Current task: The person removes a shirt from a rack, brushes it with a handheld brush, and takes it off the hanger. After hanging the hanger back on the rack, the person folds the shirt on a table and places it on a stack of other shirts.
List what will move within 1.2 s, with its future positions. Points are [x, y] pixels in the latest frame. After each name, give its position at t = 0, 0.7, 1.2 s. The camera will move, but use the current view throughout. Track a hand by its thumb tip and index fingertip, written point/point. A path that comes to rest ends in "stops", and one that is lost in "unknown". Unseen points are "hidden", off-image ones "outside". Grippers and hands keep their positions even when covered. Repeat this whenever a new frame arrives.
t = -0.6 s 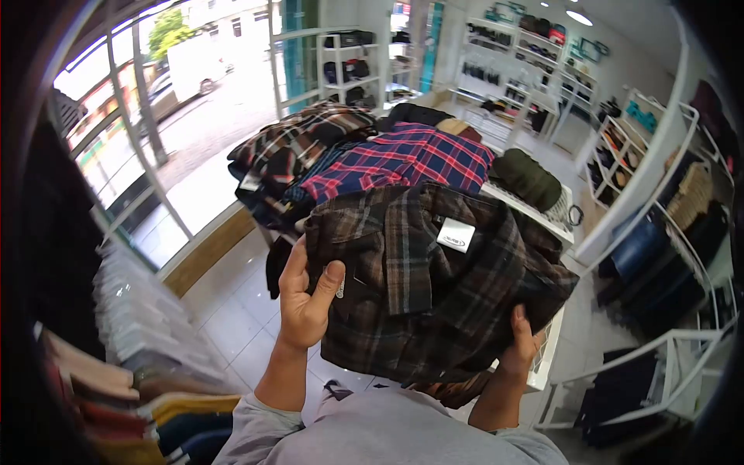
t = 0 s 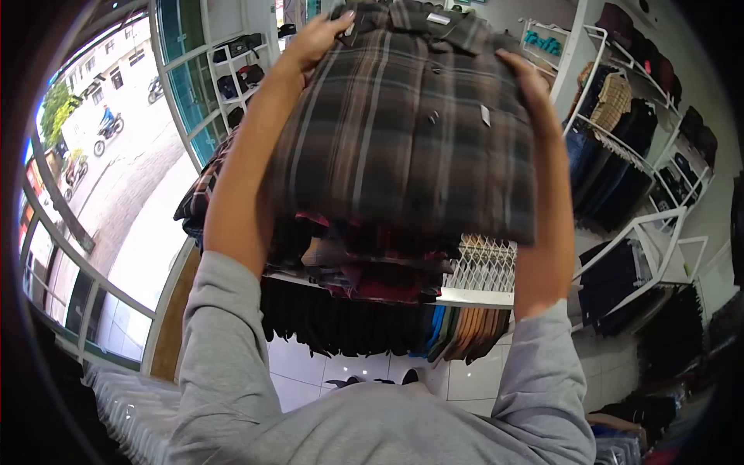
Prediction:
folded dark brown plaid shirt: [407, 130] [399, 143] [382, 179]
left hand: [353, 17]/[359, 22] [337, 115]/[325, 98] [327, 177]/[321, 144]
right hand: [504, 53]/[489, 56] [454, 131]/[462, 119] [450, 176]/[474, 154]

